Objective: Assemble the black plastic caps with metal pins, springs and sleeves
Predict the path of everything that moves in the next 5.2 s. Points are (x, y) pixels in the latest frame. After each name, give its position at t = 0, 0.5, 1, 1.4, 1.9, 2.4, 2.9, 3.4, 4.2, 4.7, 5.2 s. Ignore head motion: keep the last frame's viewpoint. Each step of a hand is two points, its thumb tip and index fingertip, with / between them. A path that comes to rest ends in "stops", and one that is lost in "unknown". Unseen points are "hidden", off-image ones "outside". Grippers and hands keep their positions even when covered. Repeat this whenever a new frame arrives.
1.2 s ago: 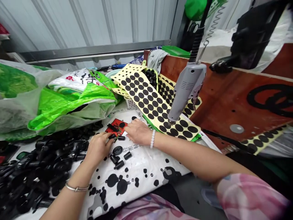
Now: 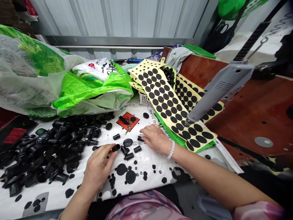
round black plastic cap: (128, 142) (128, 142) (128, 142) (128, 142) (128, 142) (128, 142) (128, 142) (128, 142) (142, 150) (144, 156) (148, 160)
thin metal pin: hidden hidden hidden hidden hidden hidden (146, 150) (151, 151) (151, 150) (152, 158) (151, 159)
black cylindrical sleeve: (116, 147) (116, 148) (115, 132) stops
left hand: (116, 153)/(116, 145) (116, 151)/(115, 144) (119, 154)/(118, 147) (118, 156)/(118, 149) (123, 146)/(123, 140) (150, 146)/(148, 144) (146, 150)/(143, 150) (126, 141)/(123, 137) (144, 154)/(144, 144) (146, 159)/(148, 149) (148, 165)/(148, 153)
right hand: (142, 137)/(140, 135) (139, 145)/(138, 142) (159, 122)/(159, 122) (156, 124)/(156, 128) (158, 120)/(157, 120) (151, 144)/(147, 141) (149, 151)/(147, 148) (157, 153)/(156, 151) (159, 154)/(156, 151) (157, 160)/(152, 162) (156, 159)/(150, 162)

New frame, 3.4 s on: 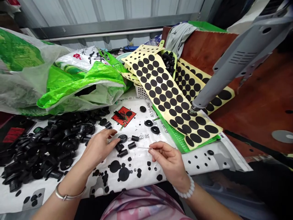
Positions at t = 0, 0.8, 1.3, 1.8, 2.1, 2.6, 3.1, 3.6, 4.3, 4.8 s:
round black plastic cap: (122, 139) (134, 148) (135, 154) (139, 159) (138, 159) (137, 159) (132, 167) (133, 162) (144, 151) (140, 148)
thin metal pin: (144, 148) (142, 149) (142, 157) (141, 158) (141, 158) (140, 159) (134, 168) (134, 160) (147, 150) (144, 147)
black cylindrical sleeve: (119, 148) (119, 148) (119, 148) (119, 148) (119, 148) (119, 148) (119, 148) (119, 148) (119, 144) (126, 150)
left hand: (119, 137)/(117, 134) (136, 152)/(136, 140) (137, 158)/(139, 146) (139, 164)/(140, 150) (135, 164)/(142, 147) (133, 160)/(141, 149) (130, 162)/(134, 167) (130, 160)/(136, 165) (122, 143)/(115, 149) (124, 155)/(124, 148)
right hand: (151, 150)/(150, 148) (151, 152)/(147, 149) (147, 160)/(142, 161) (146, 159)/(139, 162) (144, 159)/(139, 163) (135, 172)/(133, 153) (126, 186)/(128, 159) (137, 164)/(133, 161) (149, 152)/(147, 150) (146, 149)/(144, 146)

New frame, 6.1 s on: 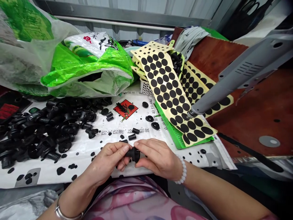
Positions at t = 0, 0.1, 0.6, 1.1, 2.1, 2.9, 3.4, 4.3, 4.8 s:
round black plastic cap: (136, 155) (137, 153) (137, 147) (137, 144) (121, 156) hidden hidden hidden hidden
round black plastic cap: (155, 125) (155, 125) (155, 125) (155, 125) (155, 125) (155, 125) (155, 125) (153, 125) (146, 138)
thin metal pin: (142, 150) (142, 151) (141, 147) (140, 142) hidden hidden hidden hidden hidden
thin metal pin: hidden hidden hidden hidden hidden hidden hidden (176, 136) (156, 140)
black cylindrical sleeve: (130, 153) (131, 152) (133, 148) (132, 144) hidden hidden hidden hidden hidden
left hand: (132, 145)/(133, 155) (131, 145)/(134, 151) (130, 142)/(132, 144) (130, 142)/(131, 143) (116, 143)/(121, 135) (122, 148)/(123, 137) (120, 147)/(120, 137) (155, 122)/(156, 121) (148, 137)/(147, 130)
right hand: (136, 166)/(134, 147) (134, 165)/(137, 146) (133, 158)/(136, 146) (135, 152)/(134, 141) (123, 145)/(121, 152) (166, 120)/(163, 118) (155, 114)/(155, 118) (180, 141)/(179, 138) (159, 143)/(157, 141)

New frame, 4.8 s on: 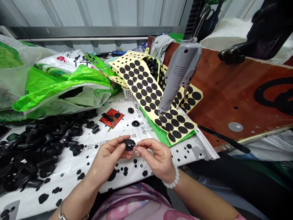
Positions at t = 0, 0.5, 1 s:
round black plastic cap: (130, 145) (125, 156) (118, 158)
thin metal pin: (135, 146) (127, 156) hidden
left hand: (128, 144)/(130, 137) (125, 162)/(127, 147) (118, 166)/(119, 152)
right hand: (138, 149)/(136, 146) (131, 158)/(126, 158) (124, 160)/(121, 163)

